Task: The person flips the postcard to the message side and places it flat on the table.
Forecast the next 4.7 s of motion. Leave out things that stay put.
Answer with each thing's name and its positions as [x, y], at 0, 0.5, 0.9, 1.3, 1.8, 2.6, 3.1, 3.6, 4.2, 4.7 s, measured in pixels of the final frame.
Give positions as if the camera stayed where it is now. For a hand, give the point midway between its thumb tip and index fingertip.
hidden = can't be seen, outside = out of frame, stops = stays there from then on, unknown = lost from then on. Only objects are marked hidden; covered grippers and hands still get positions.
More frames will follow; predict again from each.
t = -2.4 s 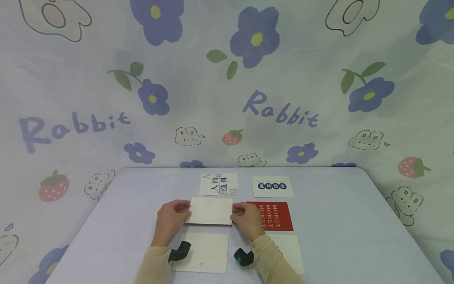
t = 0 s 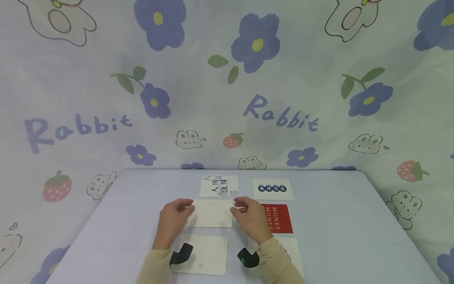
left hand: [184, 206] [195, 200] [211, 197] [225, 199] [239, 206] [242, 210] [243, 209] [240, 209] stops
right hand: [225, 207] [252, 198] [274, 197] [284, 199] [285, 205] [283, 209] stops

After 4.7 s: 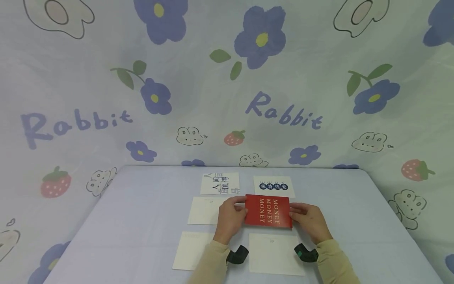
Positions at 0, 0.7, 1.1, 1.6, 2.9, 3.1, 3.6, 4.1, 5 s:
red MONEY postcard: [268, 211] [268, 209] [269, 208] [270, 204] [270, 203] [270, 202] [271, 204] [272, 206] [272, 211]
left hand: [239, 205] [238, 203] [238, 202] [239, 202] [244, 206] [245, 206] [245, 208] [245, 210] [244, 219]

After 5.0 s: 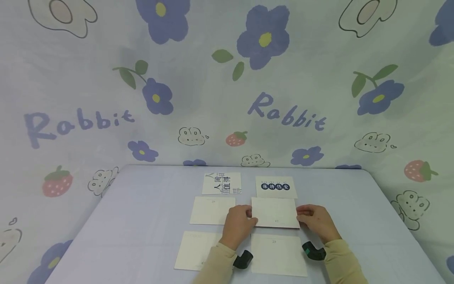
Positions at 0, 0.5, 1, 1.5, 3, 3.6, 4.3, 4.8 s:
left hand: [247, 221] [247, 221] [247, 222] [246, 224] [247, 192] [252, 181] stops
right hand: [291, 216] [291, 216] [291, 217] [290, 217] [294, 191] [292, 183] [286, 184] [288, 182]

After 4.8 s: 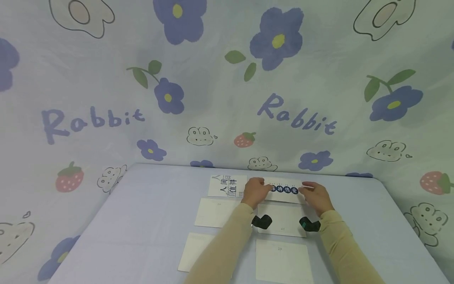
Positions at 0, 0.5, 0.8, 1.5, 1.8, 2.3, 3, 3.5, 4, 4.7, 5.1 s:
left hand: [261, 184] [257, 185] [256, 181] [254, 181] [253, 180] [253, 180] [256, 189] [256, 191] [254, 191] [254, 194] [253, 199]

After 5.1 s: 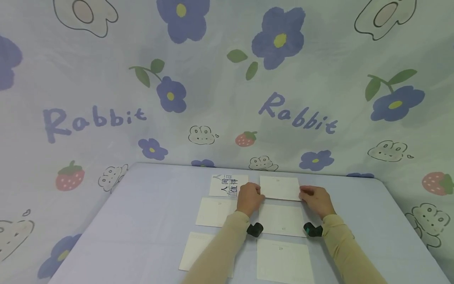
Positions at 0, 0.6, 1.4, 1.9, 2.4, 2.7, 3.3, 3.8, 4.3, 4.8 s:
left hand: [255, 199] [254, 196] [253, 191] [247, 185] [229, 181] [221, 179] [205, 178] stops
right hand: [295, 192] [294, 194] [291, 189] [274, 183] [255, 183] [246, 182] [239, 182] stops

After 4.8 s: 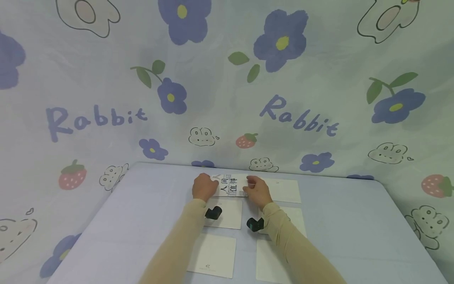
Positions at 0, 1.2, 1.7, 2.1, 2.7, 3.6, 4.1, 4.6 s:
left hand: [204, 182] [203, 178] [203, 173] [202, 170] [202, 171] [199, 178] [198, 183] [198, 185]

